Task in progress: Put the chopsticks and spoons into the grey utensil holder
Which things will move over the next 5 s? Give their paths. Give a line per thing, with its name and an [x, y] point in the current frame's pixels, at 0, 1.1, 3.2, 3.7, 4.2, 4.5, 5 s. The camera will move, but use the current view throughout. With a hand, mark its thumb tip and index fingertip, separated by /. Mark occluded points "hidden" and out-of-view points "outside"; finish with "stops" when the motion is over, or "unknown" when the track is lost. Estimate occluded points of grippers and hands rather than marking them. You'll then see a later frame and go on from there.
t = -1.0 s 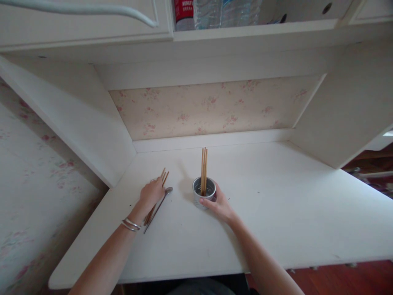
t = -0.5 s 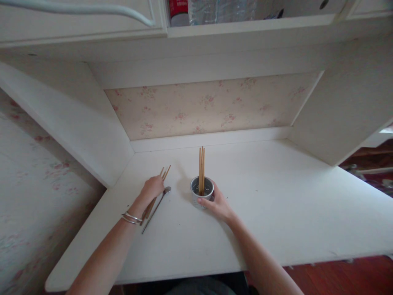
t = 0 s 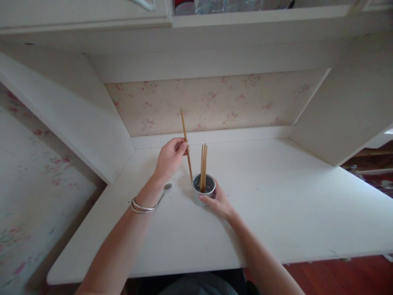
wooden chopstick: [187, 146] [200, 168] hidden hidden hidden hidden hidden
wooden chopstick: [155, 195] [155, 195] [153, 196] [156, 180] [172, 151] [218, 142] [211, 161]
left hand: [188, 143]/[188, 142] [198, 170]/[200, 168] [205, 203]/[201, 180] [203, 203]/[199, 178] [203, 203]/[201, 181] stops
right hand: [200, 197]/[204, 177] [199, 197]/[204, 176] [156, 184]/[161, 181] [157, 166]/[161, 170] [178, 144]/[177, 150] [222, 138]/[218, 145] [213, 159]/[211, 164]

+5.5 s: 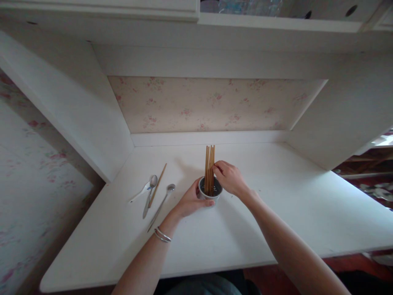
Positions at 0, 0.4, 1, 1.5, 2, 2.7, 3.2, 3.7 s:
wooden chopstick: [158, 185] [158, 185] [158, 185] [161, 177] [171, 169] [204, 162] [208, 169] [208, 169]
left hand: [215, 205]/[209, 179] [214, 205]/[209, 178] [205, 200]/[205, 182] [166, 174]/[165, 175] [173, 160]/[172, 161] [203, 153]/[203, 154] [208, 166]/[207, 167] [217, 193]/[209, 171]
right hand: [215, 166]/[214, 171] [215, 167]/[213, 171] [211, 196]/[211, 179] [212, 197]/[213, 178] stops

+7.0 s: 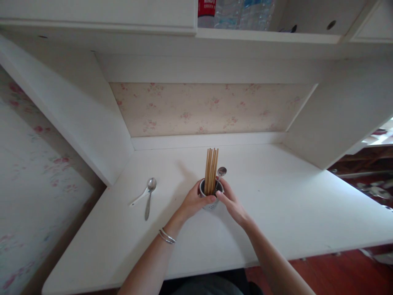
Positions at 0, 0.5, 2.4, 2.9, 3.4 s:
short metal spoon: [150, 197] [150, 197] [204, 177] stops
left hand: [216, 198]/[213, 179] [199, 193]/[196, 183] [208, 178]/[205, 179] [214, 193]/[207, 176] [218, 202]/[210, 182]
right hand: [217, 190]/[215, 177] [208, 203]/[213, 182] unknown

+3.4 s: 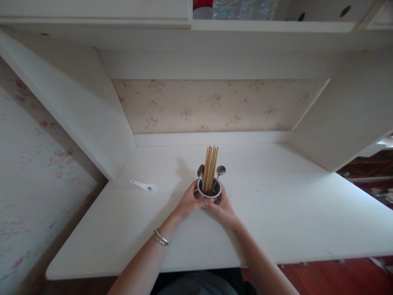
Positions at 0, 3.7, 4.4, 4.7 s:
grey perforated utensil holder: [209, 193] [195, 191] [201, 194] [201, 194]
white ceramic spoon: [144, 186] [183, 172] [201, 186] [202, 188]
right hand: [204, 201]/[211, 180] [194, 167]/[191, 165] [208, 183]/[207, 186] [210, 184]/[207, 185]

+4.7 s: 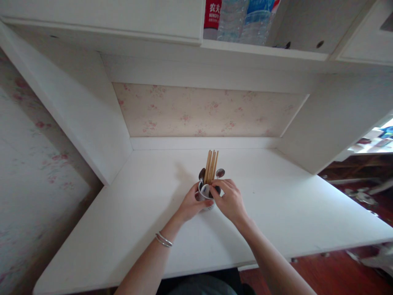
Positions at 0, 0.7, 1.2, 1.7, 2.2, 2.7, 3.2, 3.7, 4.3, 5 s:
grey perforated utensil holder: [208, 195] [212, 194] [249, 168] [254, 168] stops
white ceramic spoon: [206, 190] [250, 162] stops
left hand: [214, 203]/[208, 183] [215, 207]/[210, 183] [211, 203]/[207, 189] [211, 203]/[209, 194] [209, 201]/[209, 198] [201, 189]/[204, 189] [202, 192]/[206, 193] stops
right hand: [212, 186]/[210, 187] [206, 198]/[216, 180] [242, 167]/[253, 161] [248, 168]/[256, 164] [251, 171]/[267, 164] [214, 188]/[212, 190] [196, 199]/[193, 200] stops

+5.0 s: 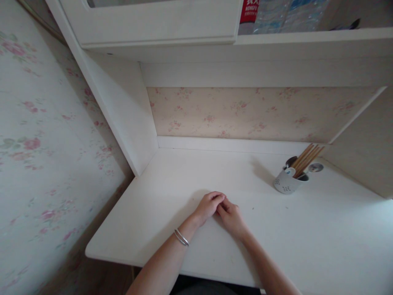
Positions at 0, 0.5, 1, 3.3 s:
grey perforated utensil holder: [289, 180] [289, 180] [289, 180] [268, 177]
left hand: [224, 197]/[228, 199] [224, 197]/[228, 199] [224, 197]/[228, 199] [217, 187]/[218, 184]
right hand: [218, 204]/[213, 203] [218, 204]/[213, 204] [218, 204]/[213, 202] [259, 177]/[266, 172]

